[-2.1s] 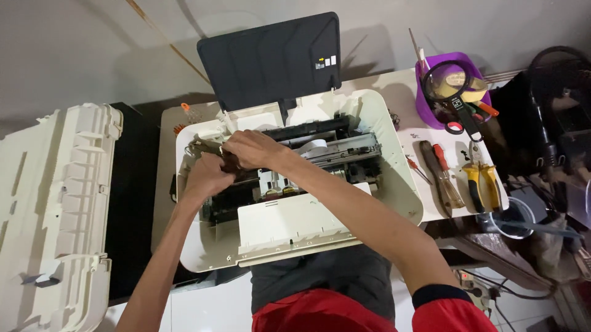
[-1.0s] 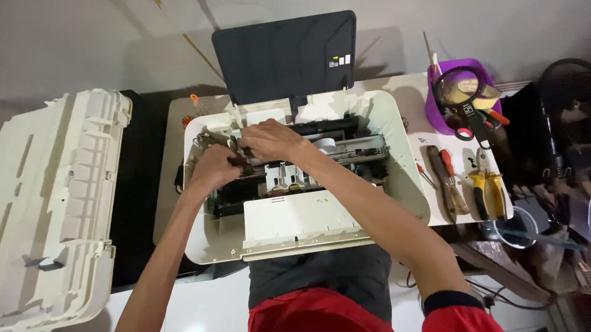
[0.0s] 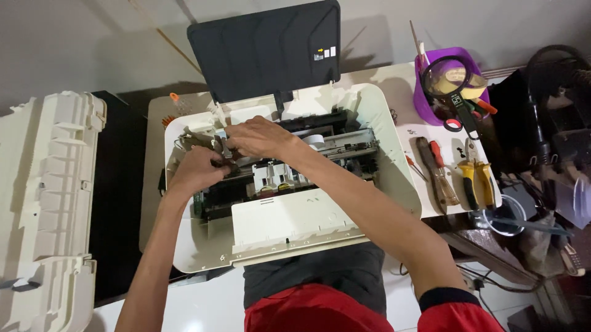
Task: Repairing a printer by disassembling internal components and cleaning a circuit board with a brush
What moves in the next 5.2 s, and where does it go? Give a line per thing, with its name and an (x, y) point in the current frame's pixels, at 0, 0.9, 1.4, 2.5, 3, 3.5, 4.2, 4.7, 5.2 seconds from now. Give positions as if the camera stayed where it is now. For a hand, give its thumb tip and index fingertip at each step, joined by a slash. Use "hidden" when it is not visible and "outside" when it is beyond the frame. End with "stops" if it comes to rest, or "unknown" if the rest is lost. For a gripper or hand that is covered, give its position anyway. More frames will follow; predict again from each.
left hand: (232, 163)/(224, 172) (226, 170)/(224, 158) (230, 172)/(223, 158) (232, 168)/(228, 165) (227, 169)/(222, 160) (228, 169)/(221, 149) (231, 170)/(222, 154) stops
right hand: (234, 150)/(237, 146) (241, 154)/(247, 146) (244, 152)/(248, 146) (240, 154)/(251, 149) (239, 153)/(252, 150) (245, 160)/(259, 156) (241, 165)/(258, 160) (238, 163)/(232, 157) (233, 156)/(229, 156)

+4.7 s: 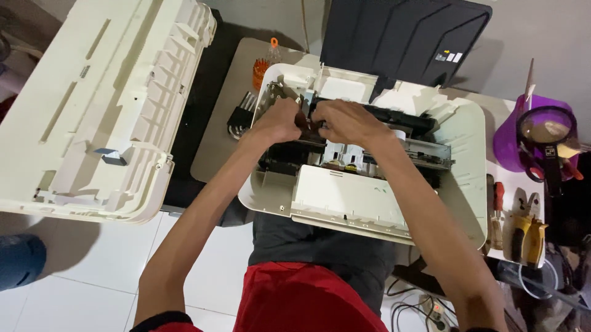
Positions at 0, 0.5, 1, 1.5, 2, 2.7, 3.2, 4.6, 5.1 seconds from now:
left hand: (297, 131)/(294, 120) (311, 125)/(300, 119) (305, 119)/(304, 106) (291, 124)/(295, 118) (287, 125)/(288, 121) (289, 127)/(287, 123) (288, 126)/(285, 127) (287, 126)/(288, 122) (285, 127)/(292, 123)
right hand: (319, 130)/(315, 122) (318, 121)/(314, 120) (315, 122)/(313, 113) (314, 130)/(313, 117) (314, 127)/(306, 108) (314, 130)/(308, 117) (314, 132)/(310, 127) (315, 131)/(309, 119) (307, 134)/(311, 117)

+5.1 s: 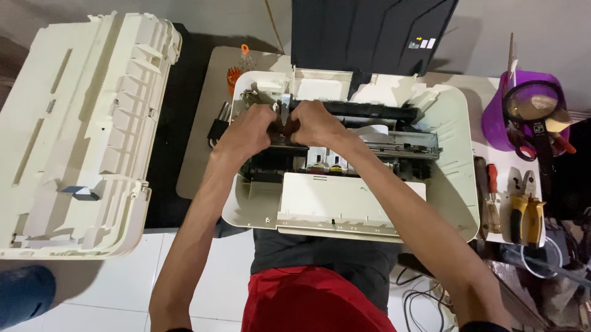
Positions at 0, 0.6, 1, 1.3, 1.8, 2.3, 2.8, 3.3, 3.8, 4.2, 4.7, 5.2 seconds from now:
left hand: (264, 134)/(271, 129) (267, 129)/(274, 126) (268, 130)/(273, 124) (266, 131)/(272, 122) (265, 131)/(272, 127) (271, 140)/(271, 136) (273, 138)/(272, 132) (277, 136)/(273, 132) stops
right hand: (288, 138)/(290, 120) (289, 137)/(295, 123) (288, 137)/(290, 127) (289, 137)/(291, 128) (288, 135)/(292, 126) (284, 133)/(277, 108) (289, 129)/(279, 108) (289, 119)/(278, 109) (286, 116)/(279, 105) (285, 118)/(280, 114) (293, 114)/(283, 103) (294, 112)/(284, 101)

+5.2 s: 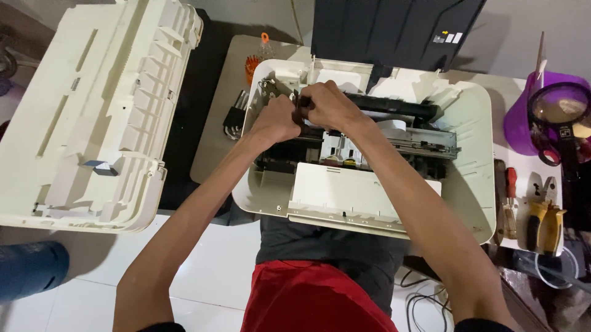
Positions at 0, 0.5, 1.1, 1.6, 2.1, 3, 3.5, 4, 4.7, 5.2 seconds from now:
small metal spring clip: hidden hidden hidden hidden hidden (443, 148) (440, 151) (465, 148) (493, 177) (492, 171)
left hand: (295, 131)/(290, 114) (296, 130)/(291, 114) (295, 127)/(292, 112) (297, 128)/(295, 126) (316, 124)/(311, 115) (329, 115)/(336, 111) unknown
right hand: (311, 105)/(301, 93) (311, 110)/(305, 101) (317, 111)/(314, 112) (318, 114)/(312, 113) (328, 104)/(332, 102) (449, 156)/(442, 149) (443, 160)/(442, 153) (461, 165)/(468, 150) (487, 199)/(492, 189) (487, 183)/(490, 175)

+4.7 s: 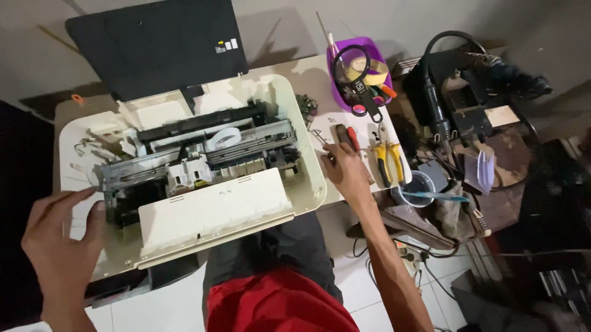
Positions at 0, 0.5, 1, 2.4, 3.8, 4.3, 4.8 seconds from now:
green circuit board: (307, 106) (307, 106) hidden hidden (202, 94) (163, 83) (169, 84)
thin rubber band: hidden hidden hidden hidden hidden (290, 134) (307, 124)
left hand: (95, 205)/(91, 188) (115, 203)/(100, 184) (113, 203)/(93, 181) (54, 205)/(17, 183) (138, 64)/(190, 70) (97, 56)/(159, 52) (99, 57)/(163, 58)
right hand: (323, 157)/(324, 147) (319, 144)/(319, 137) (307, 115)/(294, 93) (312, 114)/(303, 95) (186, 123)/(166, 56) (286, 143)/(282, 129) (299, 83)/(309, 82)

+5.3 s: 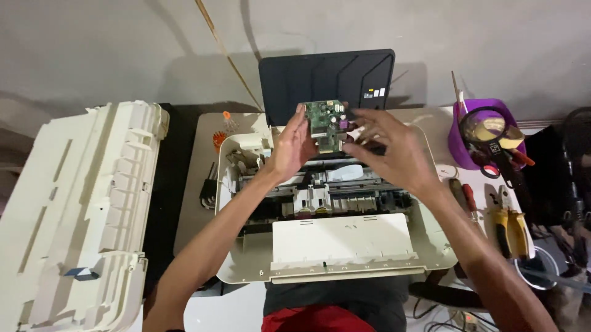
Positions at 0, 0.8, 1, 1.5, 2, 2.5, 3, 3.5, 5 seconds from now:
green circuit board: (326, 125) (316, 120) (326, 126) (337, 137) (336, 141) (342, 139) (323, 127) (214, 206) (244, 166)
brown wooden-handled brush: (460, 196) (460, 196) (460, 196) (460, 196) (460, 196) (467, 212) (457, 208) (492, 197) (477, 110)
left hand: (299, 124)/(300, 104) (303, 112)/(315, 102) (319, 120)/(329, 106) (336, 143)/(339, 121) (336, 146)/(336, 126) (340, 148)/(343, 124) (322, 136)/(325, 110) (206, 227)/(204, 193) (254, 179)/(229, 158)
right hand: (348, 150)/(354, 114) (345, 142)/(349, 128) (352, 141)/(353, 134) (359, 147)/(367, 150) (362, 143)/(357, 139) (472, 194)/(474, 202) (456, 224)/(465, 234) (495, 226)/(484, 230) (456, 144)/(473, 155)

